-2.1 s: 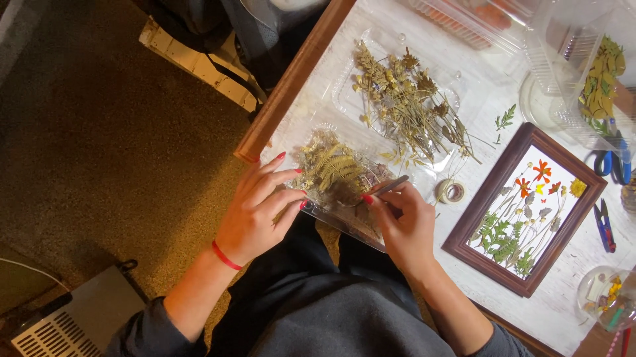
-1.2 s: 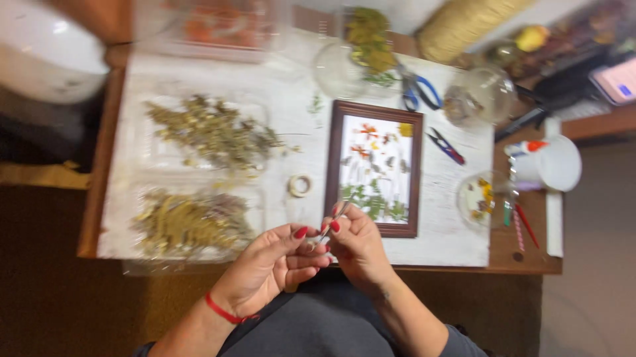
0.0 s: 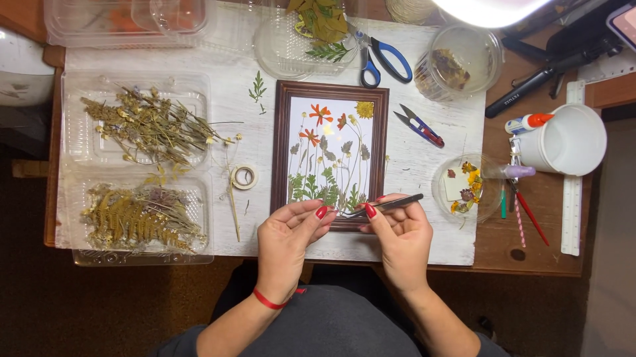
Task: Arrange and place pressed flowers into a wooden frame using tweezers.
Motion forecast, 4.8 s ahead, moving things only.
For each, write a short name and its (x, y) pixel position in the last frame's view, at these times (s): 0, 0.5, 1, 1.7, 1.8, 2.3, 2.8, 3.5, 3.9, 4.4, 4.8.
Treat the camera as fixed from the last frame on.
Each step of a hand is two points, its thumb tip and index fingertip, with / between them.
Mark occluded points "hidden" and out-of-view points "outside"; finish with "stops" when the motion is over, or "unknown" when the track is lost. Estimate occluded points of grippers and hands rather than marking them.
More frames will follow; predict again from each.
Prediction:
metal tweezers: (386, 206) (385, 211) (385, 212) (398, 163) (395, 162) (395, 159) (392, 160) (392, 159) (402, 153) (394, 153) (400, 164)
thin dried sprig: (337, 212) (340, 211) (341, 211) (361, 180) (360, 179) (362, 174) (362, 173) (361, 172) (364, 168) (362, 174) (356, 180)
left hand: (319, 213)/(324, 205) (326, 212)/(328, 203) (325, 213)/(329, 203) (338, 218)/(343, 205) (349, 221)/(351, 201) (365, 221)/(362, 186) (371, 226)/(361, 187) (371, 232)/(361, 188) (364, 234)/(354, 192) (349, 238)/(340, 201) (337, 206)/(350, 207)
right hand: (374, 210)/(379, 200) (372, 214)/(379, 204) (369, 215)/(379, 207) (386, 168)/(393, 161) (382, 167)/(389, 160) (383, 164)/(389, 158) (381, 163)/(388, 157) (381, 163)/(388, 156) (392, 157)/(398, 149) (384, 159)/(388, 151) (387, 167)/(390, 162)

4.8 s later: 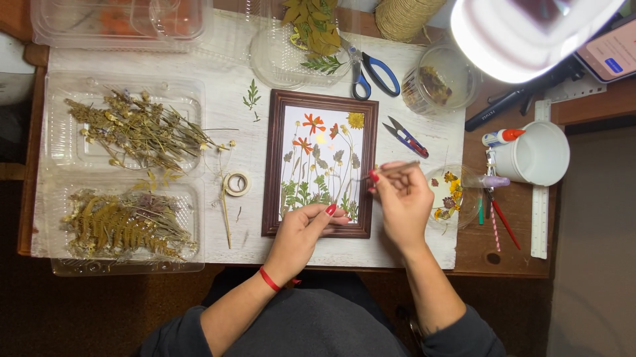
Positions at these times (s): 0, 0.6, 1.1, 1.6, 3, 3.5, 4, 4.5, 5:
metal tweezers: (390, 172) (286, 199) (158, 202) (83, 185) (94, 200) (136, 204) (155, 215) (150, 234) (169, 233)
dried fern frond: (117, 226) (117, 226) (117, 226) (117, 226) (115, 230) (113, 236) (104, 256) (100, 242) (50, 240)
thin dried sprig: (348, 186) (257, 222) hidden hidden hidden hidden hidden hidden hidden
left hand: (331, 211)/(342, 212) (243, 229)/(256, 220) (103, 264)/(99, 259) (111, 258)/(101, 255) (84, 245)/(61, 239) (92, 249)/(65, 250) (69, 272)/(45, 279) (64, 255)/(46, 245) outside
right hand: (378, 175)/(380, 170) (277, 210)/(280, 195) (154, 214)/(155, 199) (84, 195)/(81, 184) (95, 204)/(93, 200) (136, 210)/(133, 206) (153, 220)/(153, 215) (149, 242)/(149, 236) (168, 239)/(175, 231)

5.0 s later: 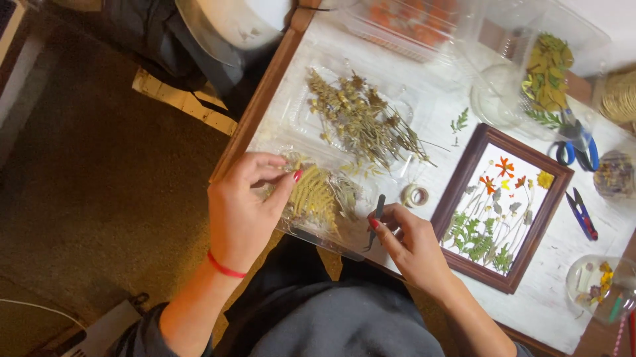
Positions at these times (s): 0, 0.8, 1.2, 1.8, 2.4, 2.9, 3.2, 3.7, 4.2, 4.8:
metal tweezers: (376, 220) (405, 233) (405, 244) (462, 254) (478, 258) (466, 250) (445, 241) (431, 243) (430, 247) (435, 249)
dried fern frond: (312, 192) (280, 175) (341, 214) (399, 221) (416, 213) (409, 207) (389, 200) (369, 201) (368, 203) (358, 200)
left hand: (290, 175)/(279, 161) (260, 199)/(266, 198) (345, 235)/(351, 243) (385, 244)/(408, 232) (443, 249)/(439, 234) (427, 241)/(424, 226) (408, 234)/(408, 223) (391, 229)/(388, 216) (388, 231)/(389, 221) (379, 225)/(379, 217)
right hand: (378, 226)/(378, 220) (406, 231)/(397, 237) (390, 253)/(375, 232) (436, 250)/(432, 251) (454, 259)/(445, 252) (442, 249)/(431, 244) (424, 242)/(416, 237) (407, 241)/(403, 236) (407, 244)/(404, 237) (413, 244)/(412, 238)

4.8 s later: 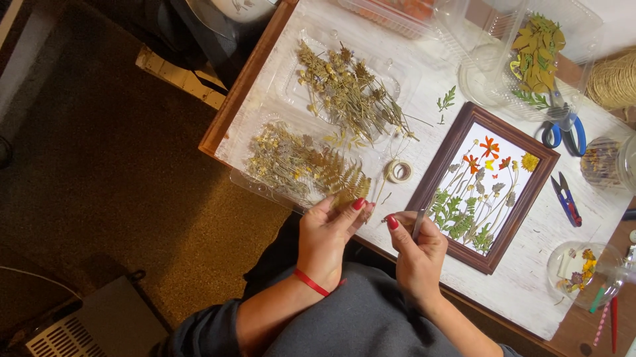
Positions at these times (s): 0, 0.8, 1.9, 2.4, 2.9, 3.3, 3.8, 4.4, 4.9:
metal tweezers: (416, 231) (418, 225) (408, 278) (446, 256) (478, 267) (475, 274) (444, 231) (371, 193) (383, 200)
dried fern frond: (342, 178) (320, 161) (318, 169) (318, 169) (318, 169) (318, 169) (318, 169) (318, 169) (333, 175)
small fern leaflet: (386, 219) (382, 218) (384, 256) (417, 231) (444, 243) (441, 244) (358, 207) hidden hidden
left hand: (358, 203)/(360, 196) (324, 183)/(327, 177) (375, 232)/(383, 225) (403, 225)/(401, 215) (426, 238)/(426, 228) (425, 236)/(426, 230) (342, 208)/(343, 199) (301, 185)/(301, 178) (338, 188)/(340, 182)
right hand: (394, 225)/(394, 219) (390, 221)/(390, 219) (385, 254)/(390, 244) (418, 256)/(420, 241) (465, 261)/(457, 250) (443, 258)/(451, 249) (419, 227)/(416, 223) (356, 199)/(365, 202) (361, 209)/(360, 212)

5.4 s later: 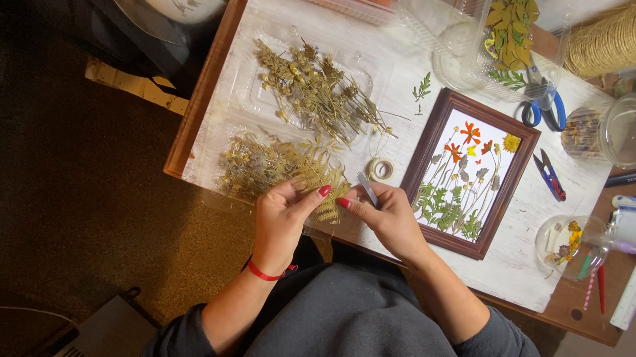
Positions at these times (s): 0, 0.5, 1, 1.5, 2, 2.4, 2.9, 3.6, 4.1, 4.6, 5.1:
metal tweezers: (371, 194) (370, 191) (368, 192) (368, 194) (366, 194) (379, 187) (411, 220) (466, 277) (476, 277) (473, 269) (513, 206)
dried fern frond: (314, 178) (302, 174) (297, 172) stops
small fern leaflet: hidden hidden hidden hidden hidden (366, 179) (370, 210) (437, 248) (455, 271) (470, 234) (481, 205)
left hand: (324, 191)/(328, 182) (322, 191)/(322, 181) (315, 190)/(313, 176) (316, 190)/(314, 183) (319, 191)/(319, 183) (307, 184)/(306, 181) (293, 217)/(291, 196) (415, 251)/(418, 242) (448, 273)/(454, 262) (467, 271)/(475, 249) (461, 260)/(465, 241)
right hand: (347, 203)/(346, 204) (346, 199)/(345, 200) (345, 196)/(345, 198) (347, 196)/(343, 198) (342, 196)/(340, 200) (357, 186)/(360, 195) (374, 213)/(378, 209) (462, 264)/(466, 256) (462, 279)/(467, 272) (460, 269)/(475, 277) (486, 210)/(490, 214)

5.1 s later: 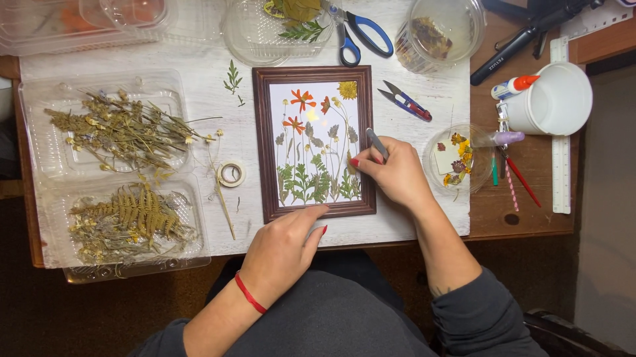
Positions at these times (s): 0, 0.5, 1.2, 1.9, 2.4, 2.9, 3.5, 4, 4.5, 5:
metal tweezers: (380, 147) (371, 137) (367, 135) (338, 138) (188, 186) (193, 183) (208, 179) (196, 162) (185, 182) (182, 235)
dried fern frond: (137, 213) (137, 213) (137, 213) (137, 213) (137, 213) (137, 213) (168, 198) (165, 189) (155, 204) (155, 198)
small fern leaflet: (350, 159) (344, 153) (342, 153) (301, 161) (172, 214) hidden hidden hidden hidden hidden
left hand: (321, 230)/(321, 208) (318, 230)/(317, 212) (312, 232)/(313, 215) (288, 248)/(288, 234) (186, 280)/(185, 270) (93, 281)/(87, 282) (64, 274)/(56, 278) (114, 259)/(107, 259) (96, 274)/(88, 276) (78, 282)/(67, 285)
right hand: (355, 162)/(362, 164) (352, 150)/(363, 154) (349, 150)/(366, 154) (313, 158)/(340, 157) (181, 209)/(194, 206) (183, 206)/(192, 196) (204, 213)/(205, 207) (199, 194)/(208, 186) (172, 206)/(180, 195) (179, 253)/(194, 241)

